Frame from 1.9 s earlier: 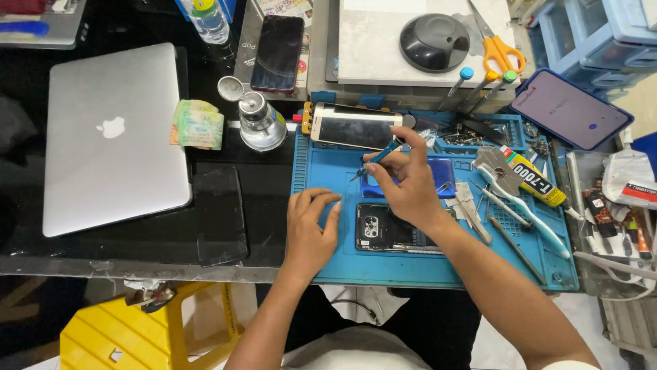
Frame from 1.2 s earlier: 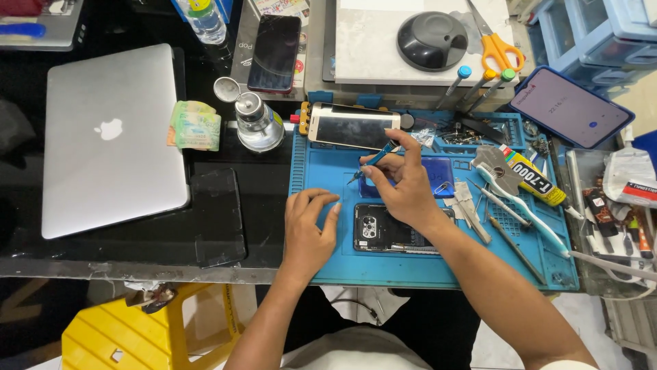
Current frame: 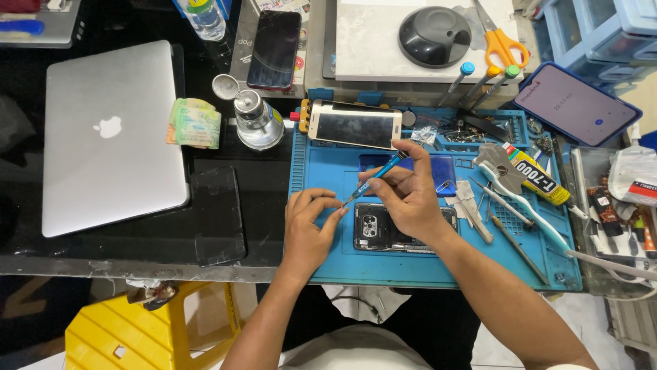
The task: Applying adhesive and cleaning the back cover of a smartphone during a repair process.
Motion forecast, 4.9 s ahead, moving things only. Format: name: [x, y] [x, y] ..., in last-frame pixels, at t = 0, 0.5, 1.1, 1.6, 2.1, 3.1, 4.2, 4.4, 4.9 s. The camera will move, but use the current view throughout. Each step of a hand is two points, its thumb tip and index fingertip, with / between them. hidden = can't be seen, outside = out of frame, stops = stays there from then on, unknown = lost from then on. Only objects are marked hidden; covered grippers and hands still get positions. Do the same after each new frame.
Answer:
blue precision screwdriver: [374, 178] [374, 178] [373, 179] [375, 183] [374, 186] [445, 180] [392, 208] [372, 220] [372, 221]
left hand: [344, 209]/[342, 209] [344, 209]/[341, 209] [344, 210]/[341, 209] [346, 211]/[341, 213] [348, 214]/[342, 214] [366, 261]/[353, 209] [364, 258]/[355, 207] [361, 256]/[353, 208] [359, 254]/[354, 209]
right hand: [374, 183]/[394, 142] [373, 184]/[393, 144] [371, 185]/[392, 145] [368, 191]/[395, 152] [363, 200]/[389, 155] [432, 190]/[485, 147] [379, 224]/[410, 177] [366, 234]/[378, 196] [365, 233]/[373, 199]

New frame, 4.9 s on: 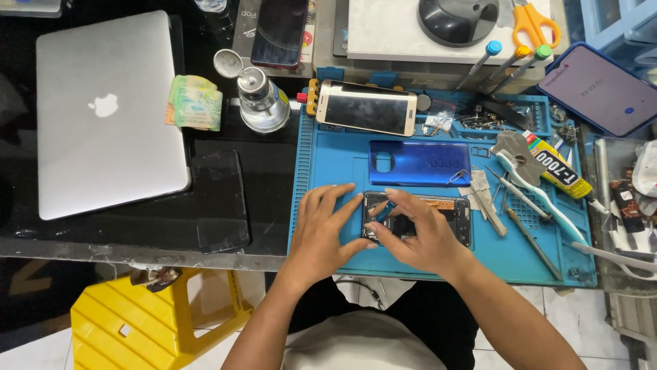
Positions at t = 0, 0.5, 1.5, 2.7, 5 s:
blue precision screwdriver: [382, 213] [377, 220] stops
right hand: [374, 224]/[385, 189] [367, 235]/[376, 213] [363, 237]/[363, 213] [369, 235]/[365, 215] [367, 231]/[366, 212]

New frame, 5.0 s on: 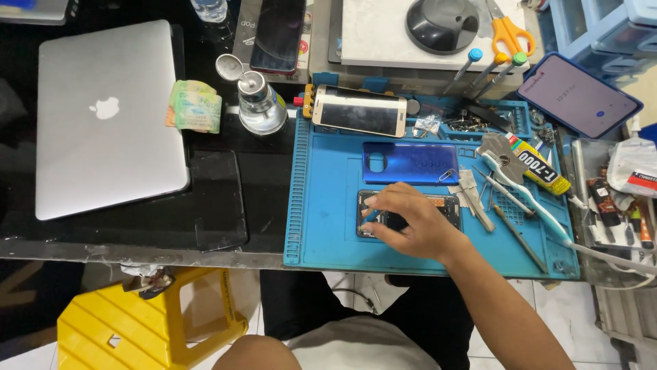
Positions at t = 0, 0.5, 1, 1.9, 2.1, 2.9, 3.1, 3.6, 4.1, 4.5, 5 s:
blue precision screwdriver: [371, 217] [366, 217] [368, 217] [368, 216] [368, 216] hidden hidden hidden [487, 162] [477, 177] [493, 167]
right hand: [363, 224]/[363, 204] [358, 226]/[358, 207] [366, 228]/[364, 204] [357, 228]/[358, 206] [360, 225]/[360, 205] [358, 231]/[354, 211] [358, 230]/[354, 211] [358, 230]/[352, 210] [471, 180]/[500, 131] [481, 192]/[478, 166] [467, 195]/[470, 176]

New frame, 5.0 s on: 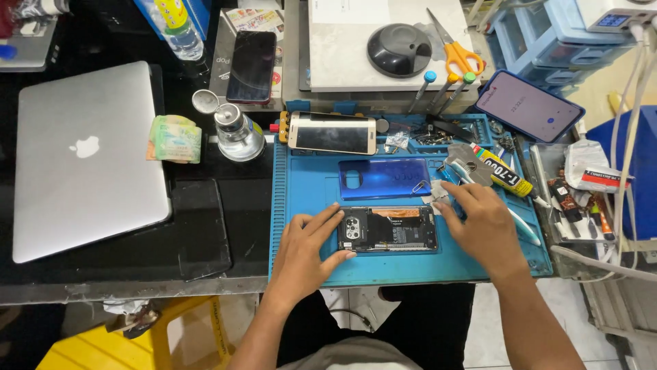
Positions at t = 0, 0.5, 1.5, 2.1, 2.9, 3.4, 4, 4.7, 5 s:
opened smartphone without back cover: [387, 229] [387, 229] [386, 229] [382, 232] [394, 233] [397, 233] stops
left hand: [351, 257]/[342, 216] [351, 255]/[341, 216] [351, 259]/[344, 207] [361, 239]/[352, 215] [385, 220]/[370, 214] [397, 227]/[378, 215] [401, 230]/[381, 224] [403, 236]/[381, 232] [400, 230]/[378, 226]
right hand: [441, 203]/[442, 185] [446, 201]/[443, 185] [418, 251]/[410, 204] [378, 241]/[400, 206] [406, 220]/[414, 205] [415, 225]/[414, 204] [405, 222]/[407, 217] [411, 227]/[405, 225] [413, 225]/[406, 219]

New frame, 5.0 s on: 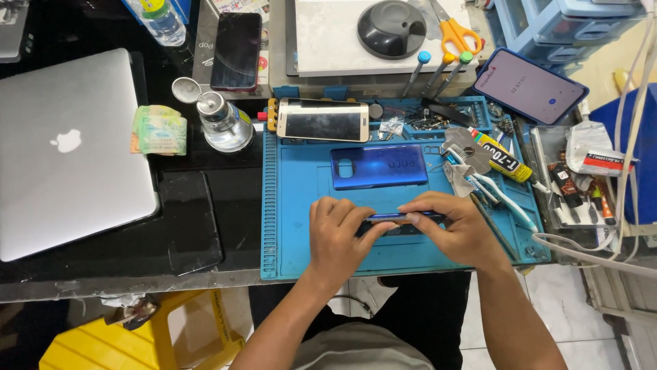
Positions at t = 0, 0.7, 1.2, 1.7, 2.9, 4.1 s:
left hand: [395, 222]/[372, 218] [389, 220]/[367, 213] [389, 221]/[367, 216] [391, 226]/[369, 222] [368, 233]/[342, 204] [370, 232]/[344, 204]

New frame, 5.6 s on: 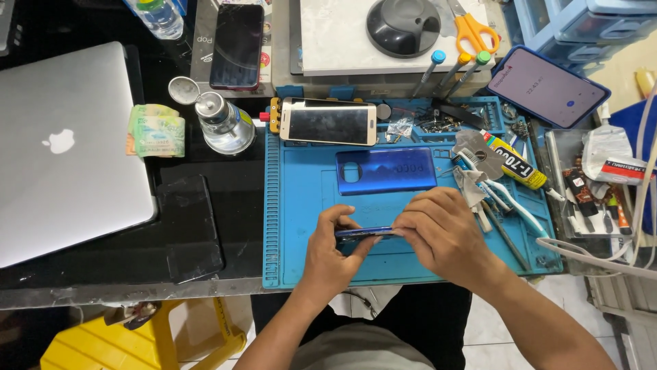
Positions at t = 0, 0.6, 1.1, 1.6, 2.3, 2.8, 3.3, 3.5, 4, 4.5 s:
left hand: [374, 239]/[351, 211] [375, 238]/[351, 211] [372, 238]/[349, 212] [376, 256]/[356, 226] [370, 248]/[352, 218] [365, 242]/[350, 215] stops
right hand: [394, 224]/[399, 227] [395, 223]/[398, 227] [435, 204]/[434, 206] [486, 200]/[479, 194] [478, 217]/[477, 200] [489, 222]/[493, 199] [502, 235]/[501, 219] [500, 219]/[512, 203] [488, 239]/[502, 215] [499, 199]/[495, 181]

